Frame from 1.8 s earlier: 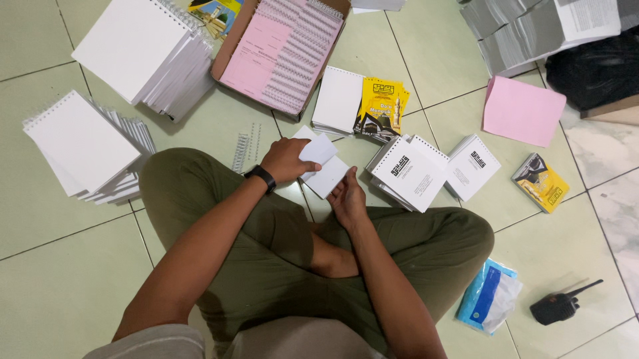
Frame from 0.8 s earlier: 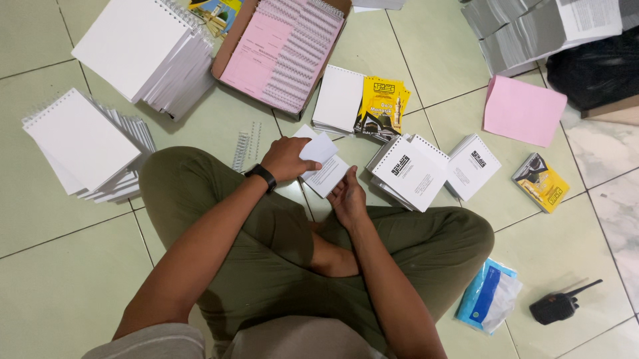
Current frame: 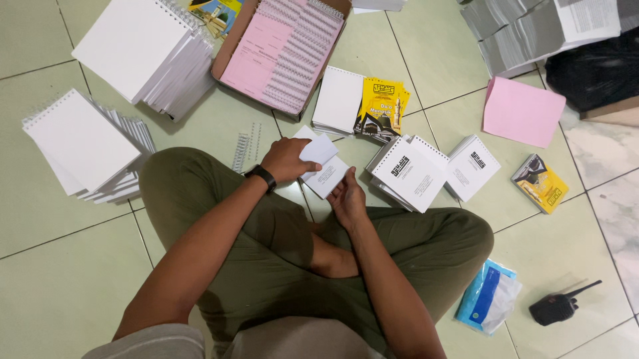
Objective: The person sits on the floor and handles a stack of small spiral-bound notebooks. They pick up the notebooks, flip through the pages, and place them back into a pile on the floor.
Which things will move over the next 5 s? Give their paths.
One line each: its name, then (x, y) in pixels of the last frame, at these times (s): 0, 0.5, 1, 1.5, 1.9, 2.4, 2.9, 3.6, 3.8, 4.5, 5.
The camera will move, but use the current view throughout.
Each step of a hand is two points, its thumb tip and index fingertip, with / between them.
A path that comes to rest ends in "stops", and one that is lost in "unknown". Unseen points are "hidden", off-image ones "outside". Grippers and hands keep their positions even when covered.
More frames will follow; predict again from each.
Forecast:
small white punched notebook with black title: hidden (327, 176) (417, 183) (428, 171) (425, 170) stops
stack of small white punched notebook pages: (319, 160) (315, 153) (282, 137) (292, 145) (300, 148) (293, 129) (312, 152) (323, 160) stops
left hand: (321, 167)/(313, 158) (319, 169)/(307, 153) (278, 141)/(258, 137) (288, 151)/(271, 144) (296, 152)/(281, 143) (308, 153)/(294, 134) (320, 171)/(316, 154) (324, 159)/(315, 154) stops
right hand: (353, 164)/(332, 169) (330, 177)/(335, 169) (421, 204)/(428, 198) (430, 188)/(428, 187) (420, 198)/(417, 196) (339, 153)/(311, 154) (342, 155)/(321, 161) (358, 169)/(334, 171) stops

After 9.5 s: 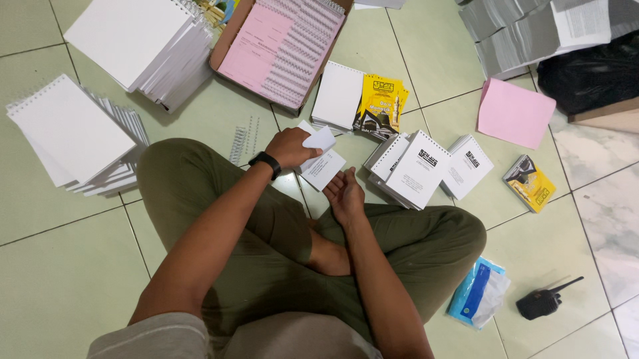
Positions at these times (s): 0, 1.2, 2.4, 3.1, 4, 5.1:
stack of small white punched notebook pages: (319, 155) (321, 155) (319, 153) (319, 157) (319, 155) (291, 123)
left hand: (322, 150)/(313, 152) (322, 154)/(312, 154) (322, 154)/(312, 153) (321, 159)/(313, 159) (323, 172)/(317, 154) (294, 144)/(284, 129)
right hand: (352, 166)/(330, 168) (333, 176)/(352, 160) (337, 167)/(338, 151) (342, 176)/(346, 159) (339, 161)/(347, 151) (331, 181)/(354, 169)

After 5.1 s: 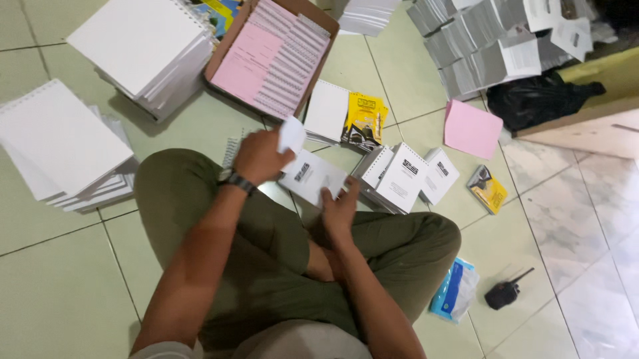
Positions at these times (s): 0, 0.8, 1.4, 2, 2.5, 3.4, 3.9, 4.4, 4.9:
small white punched notebook with black title: (315, 178) (396, 176) (401, 179) stops
stack of small white punched notebook pages: (291, 137) (291, 145) (296, 156) (311, 171) stops
left hand: (295, 156)/(282, 142) (286, 149)/(273, 148) (310, 172)/(307, 169) (315, 170)/(304, 165) (309, 170)/(298, 172) (317, 174)/(305, 168) (315, 172)/(307, 174) (319, 175)/(312, 173) (320, 176)/(314, 172)
right hand: (325, 191)/(346, 180) (426, 190)/(446, 183) (326, 159)/(300, 158) (337, 175)/(319, 181) (341, 174)/(320, 180) (339, 174)/(318, 180) (326, 187)/(317, 181) (325, 176)/(317, 178) (326, 175)/(317, 180)

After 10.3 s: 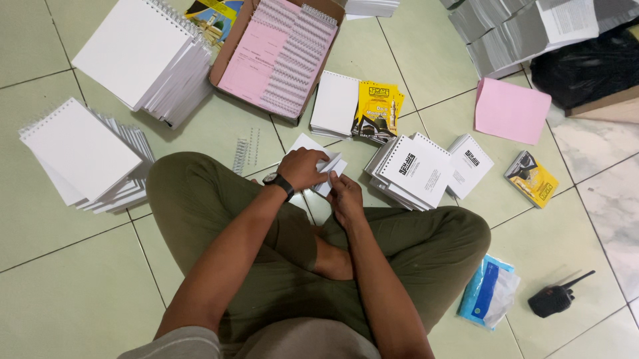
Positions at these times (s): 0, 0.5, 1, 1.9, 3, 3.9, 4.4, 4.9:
small white punched notebook with black title: hidden hidden hidden (438, 181) (435, 158) stops
stack of small white punched notebook pages: (323, 164) (324, 164) (314, 159) hidden (326, 171) (321, 157) (423, 177) (425, 168)
left hand: (325, 174)/(328, 160) (325, 173)/(326, 160) (321, 173)/(328, 166) (253, 181)/(253, 165) (314, 186)/(288, 140) (308, 160)/(311, 150) (399, 180)/(388, 164) (391, 189)/(406, 166)
right hand: (332, 172)/(328, 177) (334, 170)/(326, 175) (337, 174)/(330, 176) (436, 211)/(440, 215) (333, 184)/(340, 165) (334, 171)/(333, 164) (452, 189)/(466, 175) (479, 166)/(496, 171)

